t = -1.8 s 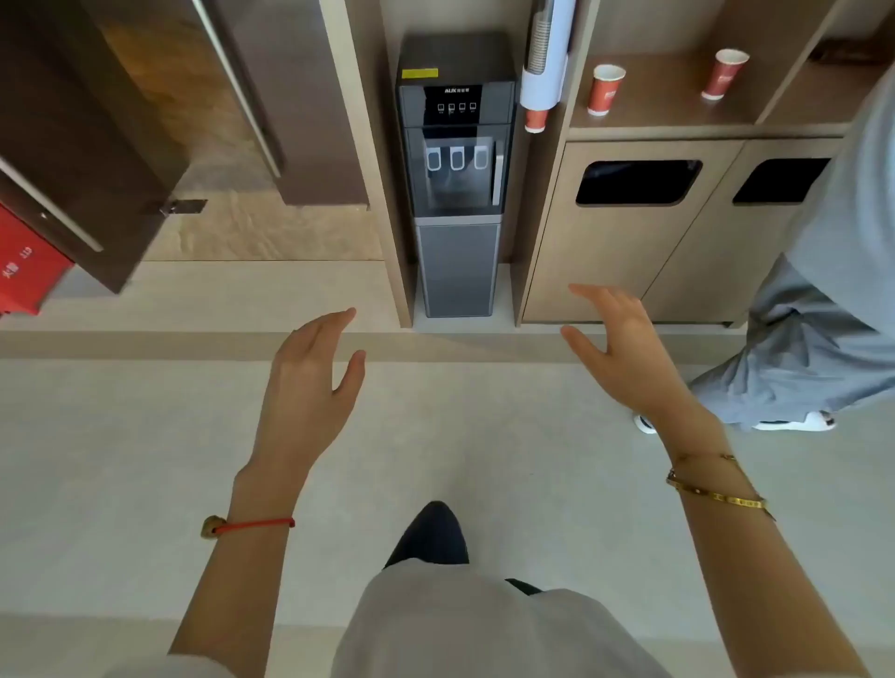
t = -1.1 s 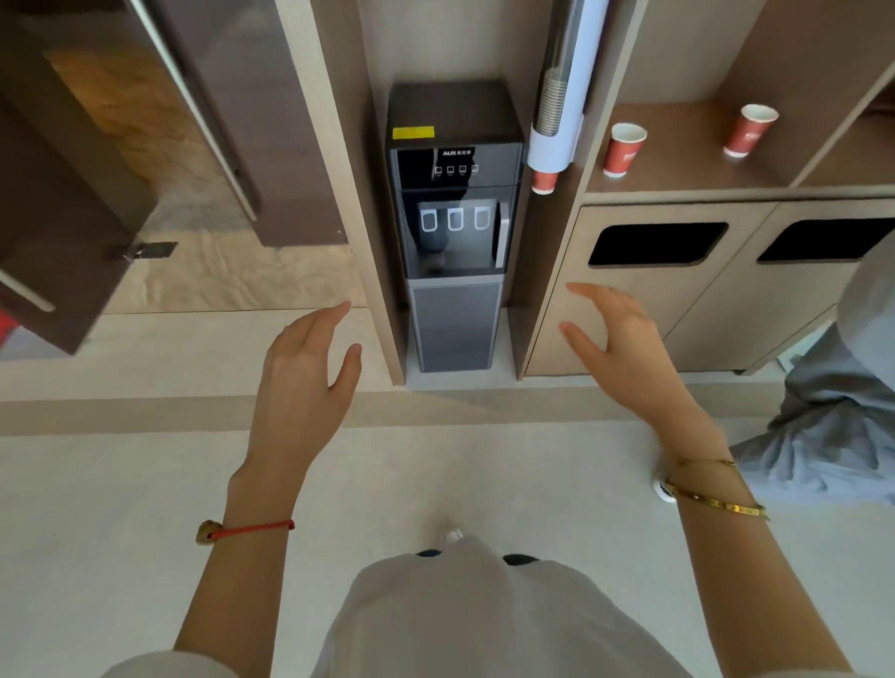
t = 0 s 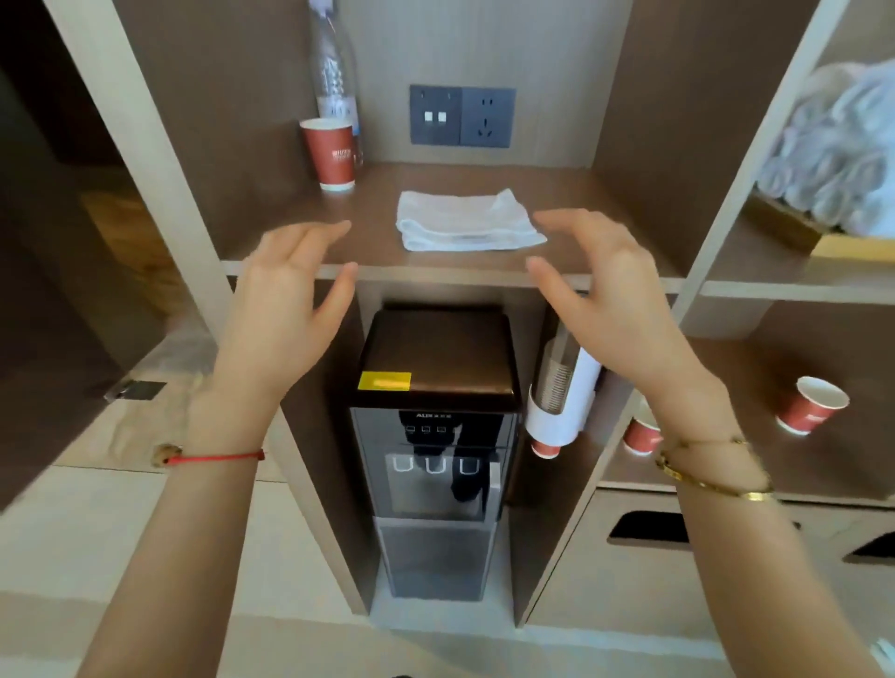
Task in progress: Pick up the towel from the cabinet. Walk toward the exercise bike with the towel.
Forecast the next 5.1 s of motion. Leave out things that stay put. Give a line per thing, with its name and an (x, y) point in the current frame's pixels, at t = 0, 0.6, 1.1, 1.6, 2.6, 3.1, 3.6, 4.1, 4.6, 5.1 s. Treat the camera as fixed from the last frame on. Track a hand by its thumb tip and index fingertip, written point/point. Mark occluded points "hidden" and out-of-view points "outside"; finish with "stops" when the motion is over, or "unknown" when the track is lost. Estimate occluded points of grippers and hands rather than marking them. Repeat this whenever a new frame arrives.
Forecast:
small white towel: (466, 221) (460, 221) (464, 212) (394, 275) outside hidden hidden hidden hidden hidden
left hand: (346, 267)/(341, 226) (391, 237)/(388, 227) (368, 241)/(375, 227) (278, 324)/(278, 299) unknown
right hand: (535, 259)/(537, 218) (477, 218)/(507, 212) (497, 200)/(496, 180) (424, 247)/(413, 225) outside unknown

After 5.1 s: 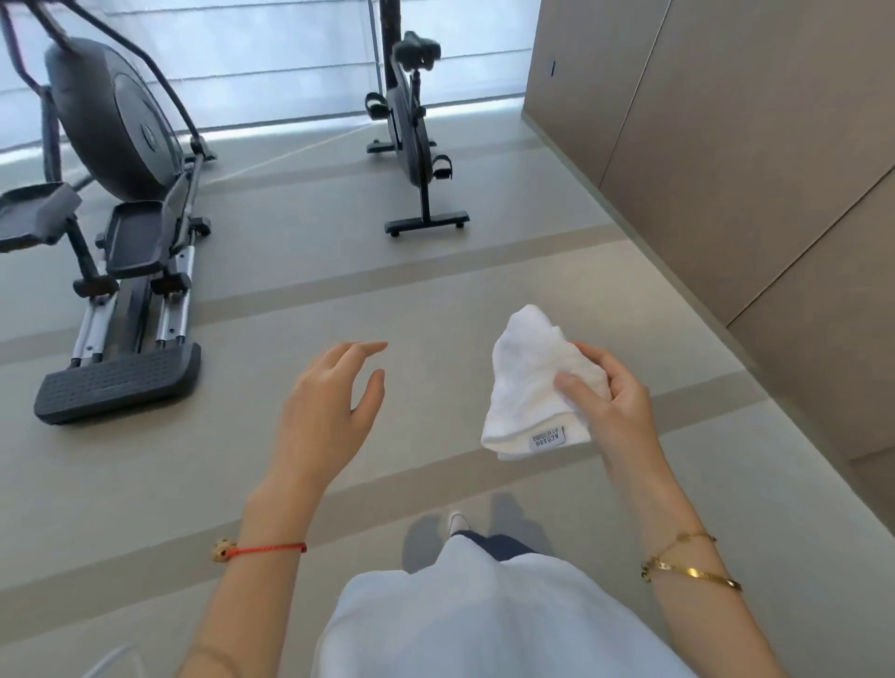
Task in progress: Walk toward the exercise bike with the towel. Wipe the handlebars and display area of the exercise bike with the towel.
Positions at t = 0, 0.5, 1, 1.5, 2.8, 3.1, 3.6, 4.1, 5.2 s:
small white towel: (538, 386) (478, 171) (419, 64) (389, 38) outside outside outside outside outside
left hand: (378, 374)/(383, 348) (373, 160)/(374, 147) (340, 73)/(342, 64) (320, 39)/(321, 34) outside outside outside outside outside
right hand: (560, 379)/(564, 345) (493, 161)/(492, 146) (428, 56)/(430, 45) (396, 29)/(399, 22) outside outside outside outside outside

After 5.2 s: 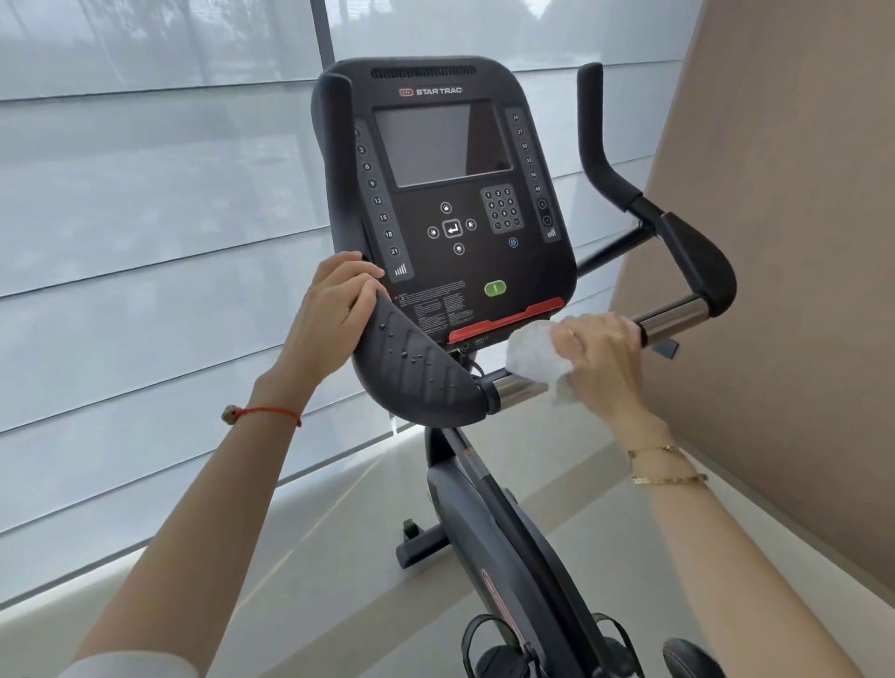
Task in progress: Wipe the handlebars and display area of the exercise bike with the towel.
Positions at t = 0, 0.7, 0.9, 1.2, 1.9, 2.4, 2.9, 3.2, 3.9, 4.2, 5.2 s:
small white towel: (545, 358) (534, 364) (514, 373) (438, 367) (380, 334) (416, 345) (416, 377) (538, 360) (514, 377) (533, 373) (499, 386)
left hand: (363, 282)/(383, 307) (362, 281)/(382, 305) (365, 281)/(381, 303) (363, 280)/(381, 297) (363, 274)/(378, 299) (366, 273)/(380, 299) (364, 279)/(397, 286) (411, 314)/(433, 336) (411, 318)/(426, 347) stops
right hand: (568, 322)/(569, 351) (553, 331)/(547, 349) (528, 352)/(522, 357) (454, 338)/(457, 341) (349, 305)/(399, 289) (403, 374)/(412, 321) (391, 379)/(415, 348) (537, 339)/(547, 330) (507, 357)/(510, 358) (543, 355)/(544, 350) (493, 372)/(493, 365)

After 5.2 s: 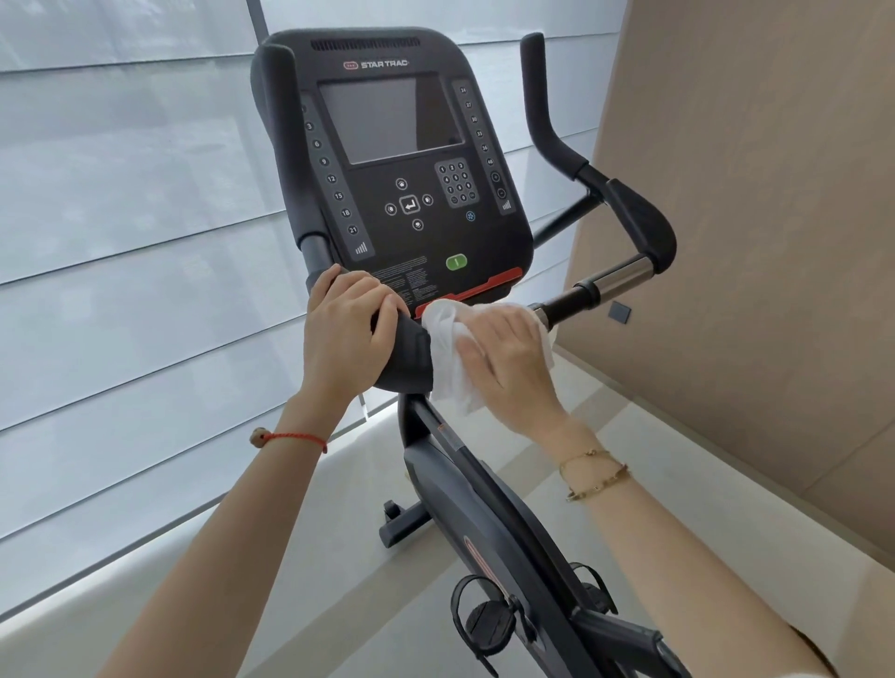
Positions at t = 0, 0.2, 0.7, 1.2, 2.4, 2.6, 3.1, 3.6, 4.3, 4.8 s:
small white towel: (468, 350) (496, 333) (481, 343) (383, 327) (367, 312) (370, 337) (497, 332) (520, 323) (494, 336) (514, 325)
left hand: (381, 295)/(396, 319) (379, 294)/(395, 317) (381, 294)/(402, 307) (327, 257)/(344, 276) (328, 255)/(341, 277) (331, 255)/(353, 271) (394, 301)/(399, 326) stops
right hand: (462, 337)/(461, 331) (508, 309)/(507, 316) (479, 324)/(478, 313) (365, 299)/(376, 283) (359, 325)/(362, 281) (355, 332)/(372, 291) (493, 296)/(498, 322) (529, 292)/(528, 306) (487, 304)/(499, 330) (525, 289)/(521, 307)

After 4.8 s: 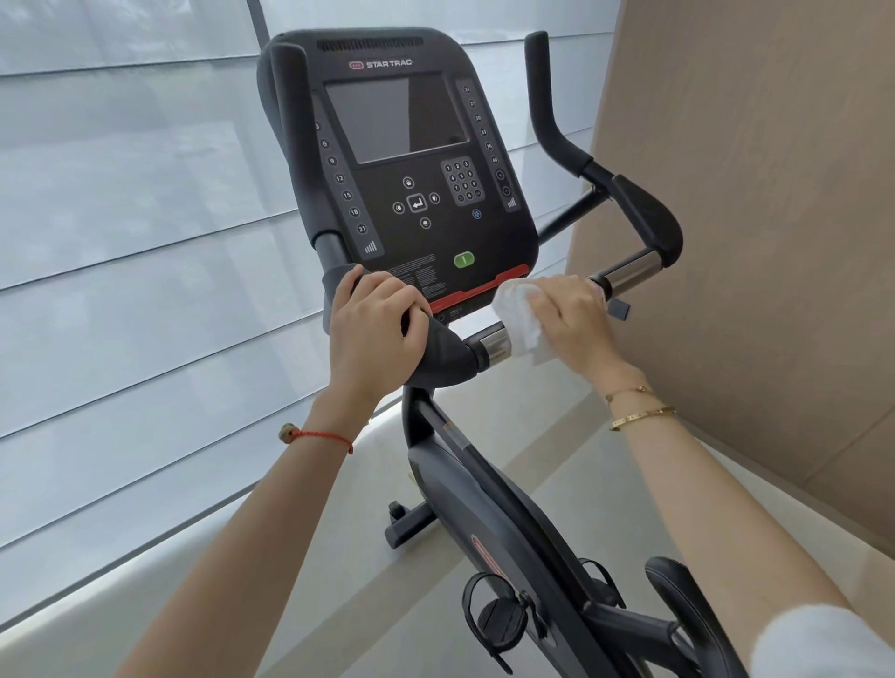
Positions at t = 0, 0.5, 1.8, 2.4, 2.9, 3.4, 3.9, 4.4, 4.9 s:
small white towel: (529, 319) (534, 316) (513, 325) (526, 318) (520, 318) (434, 323) (397, 338) (367, 301) (323, 184)
left hand: (407, 301)/(420, 319) (408, 301)/(420, 320) (410, 302)/(420, 320) (409, 302)/(420, 320) (406, 303)/(424, 305) (340, 257)/(365, 273) (331, 255)/(357, 275) (291, 227)/(313, 209) (287, 89)/(268, 31)
right hand: (540, 283)/(534, 301) (544, 285)/(542, 295) (516, 292)/(521, 318) (533, 286)/(529, 308) (529, 284)/(527, 306) (433, 296)/(434, 291) (380, 319)/(406, 289) (350, 269)/(370, 265) (331, 158)/(312, 190)

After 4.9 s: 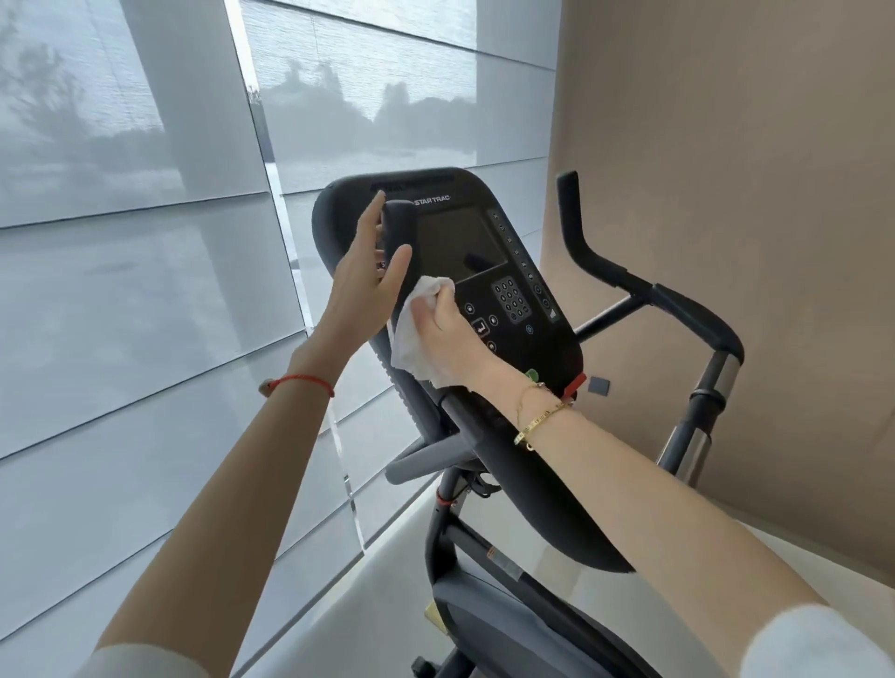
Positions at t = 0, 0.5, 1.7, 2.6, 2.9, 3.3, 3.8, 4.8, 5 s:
small white towel: (422, 331) (412, 323) (399, 314) (405, 267) (412, 353) (443, 372) (572, 477) (700, 429) (691, 472)
left hand: (405, 246)/(382, 192) (385, 216)/(397, 194) (394, 219)/(400, 196) (394, 216)/(399, 190) (408, 240)/(381, 187) (428, 306)/(415, 265) (481, 396)/(492, 385) (603, 466)/(590, 474) (614, 464)/(592, 474)
right hand: (434, 305)/(406, 337) (395, 299)/(415, 290) (406, 269)/(407, 260) (389, 230)/(400, 221) (400, 321)/(403, 327) (433, 338)/(427, 334) (552, 457)/(524, 442) (704, 418)/(685, 412) (685, 483)/(678, 471)

